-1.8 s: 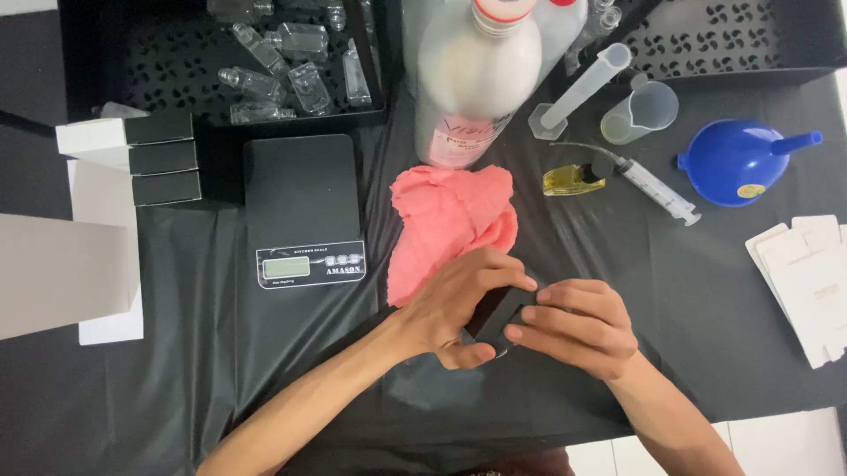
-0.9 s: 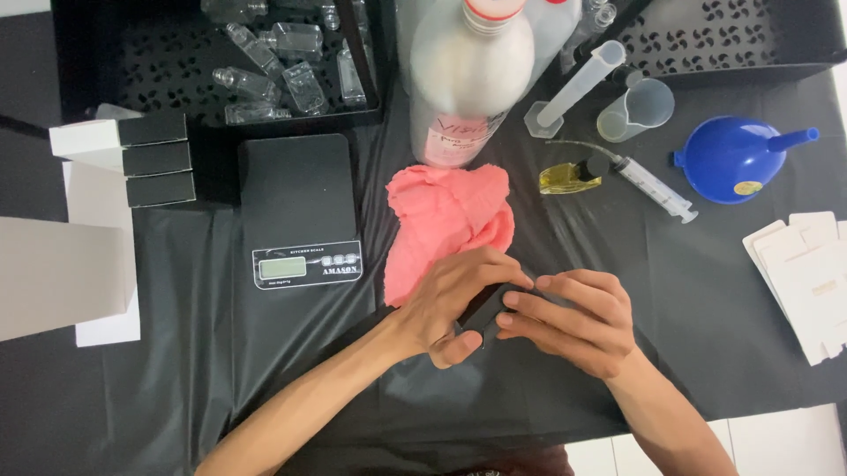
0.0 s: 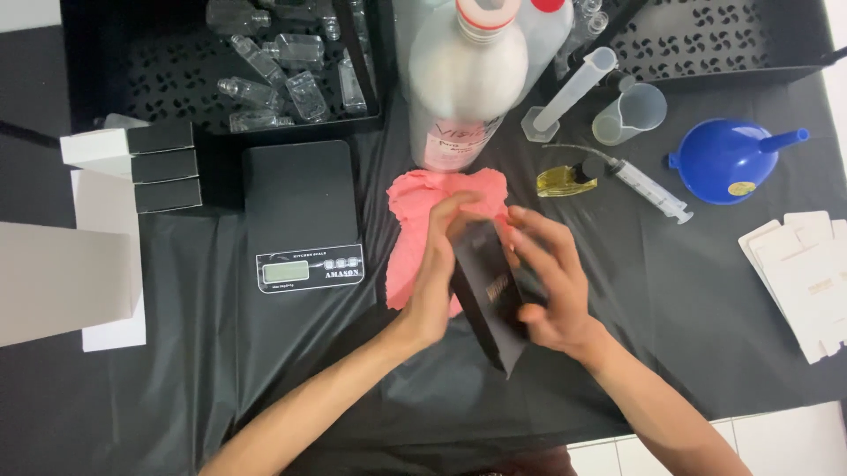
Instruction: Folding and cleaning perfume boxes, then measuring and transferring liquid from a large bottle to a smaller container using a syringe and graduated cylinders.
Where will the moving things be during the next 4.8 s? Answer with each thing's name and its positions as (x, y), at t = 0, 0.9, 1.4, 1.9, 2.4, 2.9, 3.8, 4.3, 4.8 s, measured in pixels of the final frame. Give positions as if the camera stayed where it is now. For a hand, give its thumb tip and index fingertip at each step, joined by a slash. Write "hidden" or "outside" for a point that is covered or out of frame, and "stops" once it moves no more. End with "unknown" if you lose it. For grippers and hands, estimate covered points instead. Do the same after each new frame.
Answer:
black perfume box: (491, 294) (496, 257) (516, 222) (512, 224) (516, 224) (512, 229) (512, 238) (508, 242) (498, 235)
left hand: (431, 236)/(470, 197) (432, 201)/(503, 212) (481, 220)/(536, 250) (513, 265)/(507, 236) (532, 287)/(517, 238) (526, 290)/(512, 276) (455, 284)/(520, 300) (507, 254)/(506, 214) (494, 249)/(492, 217)
right hand: (528, 321)/(510, 230) (497, 266)/(502, 230) (535, 224)/(528, 227) (523, 244)/(539, 245) (529, 236)/(540, 241) (520, 239)/(535, 250) (527, 228)/(509, 261) (582, 207)/(615, 181) (561, 191)/(604, 159)

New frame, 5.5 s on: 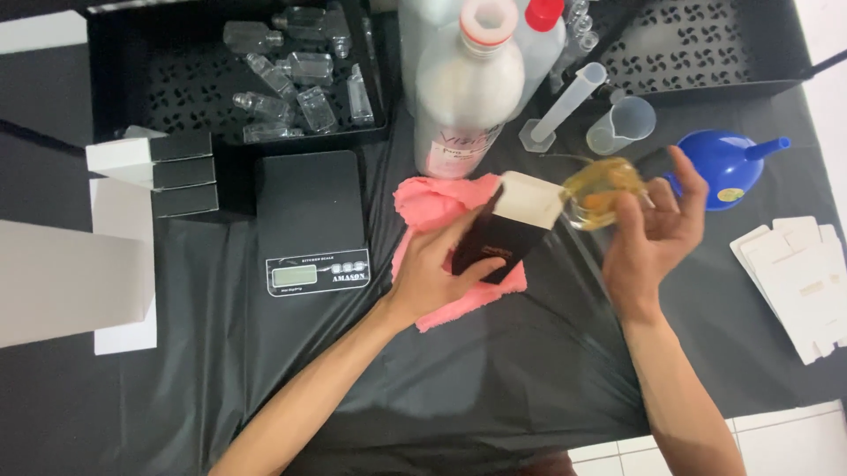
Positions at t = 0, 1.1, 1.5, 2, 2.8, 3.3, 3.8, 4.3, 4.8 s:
black perfume box: (508, 229) (535, 246) (518, 250) (455, 212) (486, 228) (496, 224) (494, 219) stops
small yellow perfume bottle with black cap: (602, 193) (536, 244) (502, 229) (461, 212) (487, 227) (491, 223) (484, 218) (481, 213) hidden
pink cloth: (446, 225) (446, 225) (446, 225) (479, 265) (601, 250) (600, 240) stops
left hand: (499, 258)/(490, 207) (516, 283)/(517, 228) (492, 255)/(499, 228) (467, 229)/(446, 188) (483, 238)/(486, 210) (479, 239)/(490, 210) (480, 236)/(488, 205) (475, 234)/(457, 198) (476, 232)/(486, 210)
right hand: (625, 190)/(669, 154) (525, 258)/(541, 230) (508, 262)/(574, 225) (525, 247)/(498, 206) (525, 236)/(528, 204) (504, 228)/(489, 217) (496, 223)/(488, 209) (484, 231)/(485, 203) (492, 229)/(495, 209)

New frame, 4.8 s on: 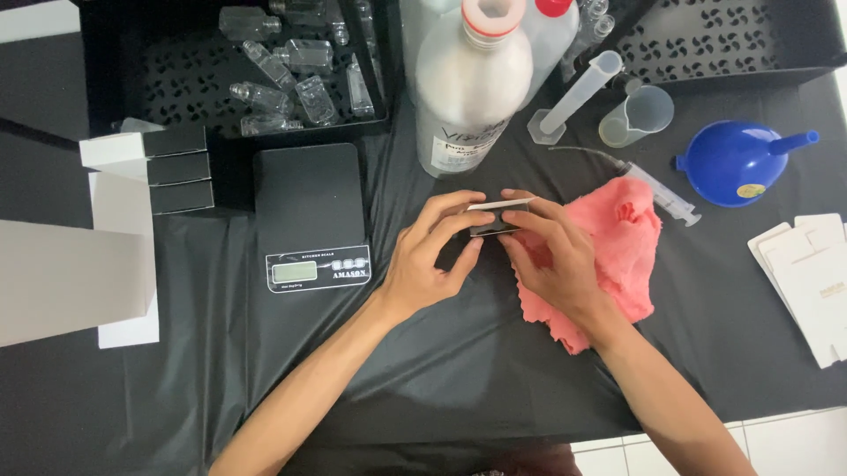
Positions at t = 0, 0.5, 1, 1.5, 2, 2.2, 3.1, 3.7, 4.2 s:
left hand: (481, 236)/(491, 214) (477, 233)/(488, 219) (469, 223)/(468, 204) (478, 219)/(489, 202) (481, 217)/(493, 201) (478, 221)/(491, 205) (479, 216)/(494, 198) (475, 217)/(492, 204) (483, 236)/(494, 211)
right hand: (498, 230)/(502, 211) (500, 235)/(504, 218) (498, 235)/(504, 209) (499, 237)/(515, 219) (516, 228)/(535, 205) (515, 228)/(532, 212) (510, 229)/(525, 219) (519, 222)/(519, 217) (520, 225)/(514, 231)

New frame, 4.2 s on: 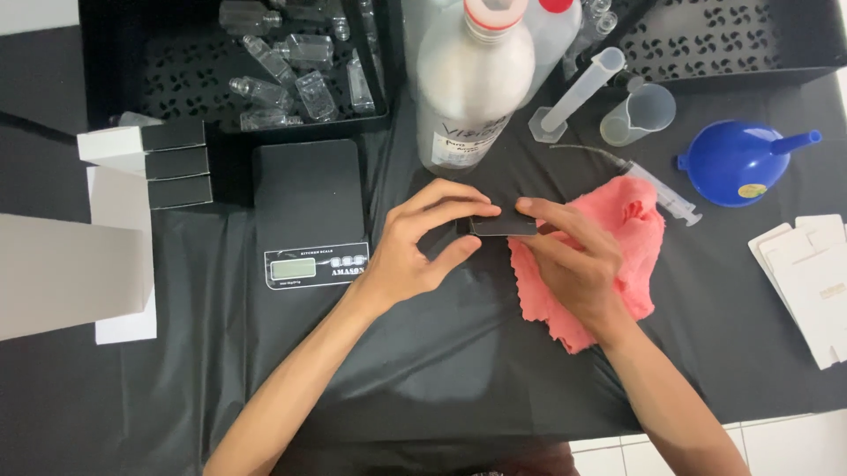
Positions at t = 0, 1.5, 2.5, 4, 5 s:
black perfume box: (502, 222) (506, 222) (495, 221) (496, 217) (487, 258)
left hand: (482, 236)/(494, 211) (492, 235)/(500, 214) (488, 238)/(495, 225) (491, 226)/(503, 192) (484, 226)/(488, 204)
right hand: (520, 226)/(514, 232) (527, 225)/(525, 226) (515, 225)/(514, 221) (507, 225)/(517, 198) (494, 224)/(488, 206)

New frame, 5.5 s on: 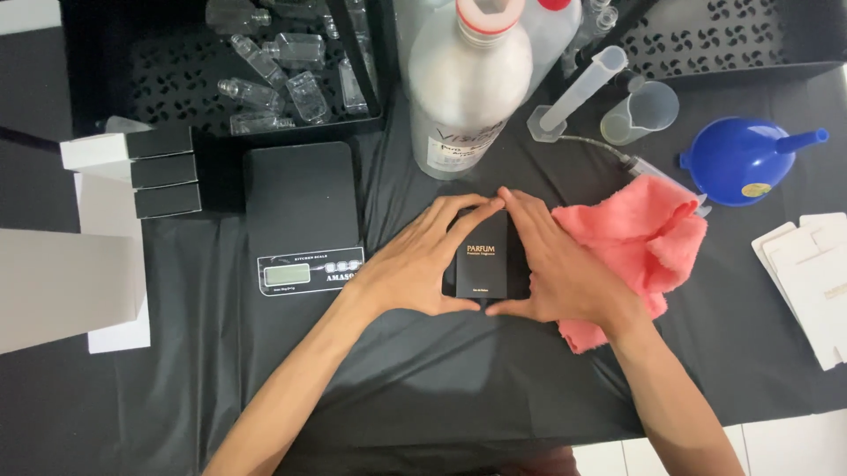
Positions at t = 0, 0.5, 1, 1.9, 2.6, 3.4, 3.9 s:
black perfume box: (482, 255) (483, 256) (483, 263) (485, 264) (483, 264) (485, 241) (497, 273)
pink cloth: (635, 247) (639, 252) (635, 273) (589, 333) (594, 333) (547, 307) (572, 282)
left hand: (480, 312)/(500, 204) (480, 313)/(494, 194) (486, 314)/(493, 199) (482, 313)/(495, 207) (482, 316)/(493, 208) (456, 284)/(475, 197) (493, 299)/(517, 237)
right hand: (489, 318)/(503, 195) (492, 316)/(510, 188) (537, 285)/(562, 203) (545, 314)/(523, 304) (538, 310)/(508, 310) (473, 315)/(460, 272) (552, 255)/(539, 211)

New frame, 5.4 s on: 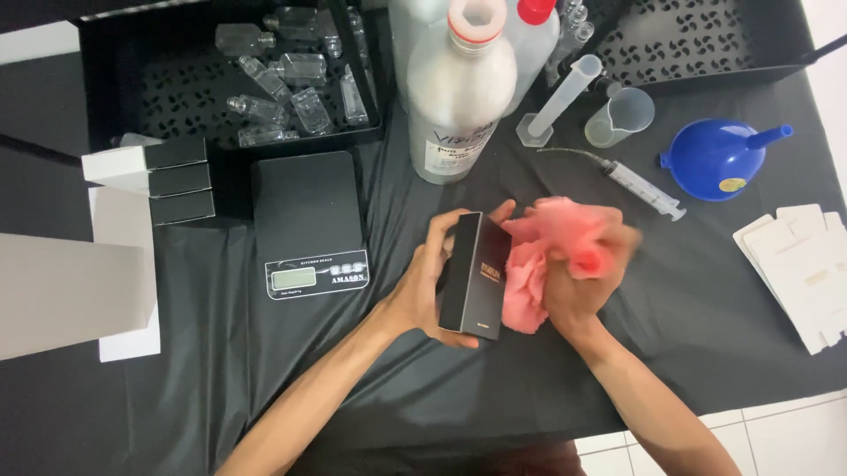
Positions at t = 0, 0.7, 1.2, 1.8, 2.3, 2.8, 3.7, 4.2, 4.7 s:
black perfume box: (475, 276) (501, 260) (509, 249) (416, 263) (169, 281) (157, 242) (187, 251) stops
pink cloth: (549, 254) (543, 255) (541, 261) (513, 265) (522, 255) (522, 255) (536, 259) (558, 278) (568, 273)
left hand: (486, 355)/(480, 209) (509, 312)/(499, 211) (491, 289)/(462, 191) (460, 271)/(470, 235) (487, 263)/(495, 251) (486, 269)/(489, 253) (490, 265)/(492, 254) (504, 279)/(513, 265) (522, 313)/(530, 301)
right hand: (549, 245)/(579, 228) (566, 207)/(538, 203) (510, 257)/(529, 219) (396, 275)/(411, 258) (158, 285)/(158, 273) (165, 256)/(172, 256) (369, 287)/(375, 283) (523, 231)/(520, 223) (530, 236)/(523, 229)

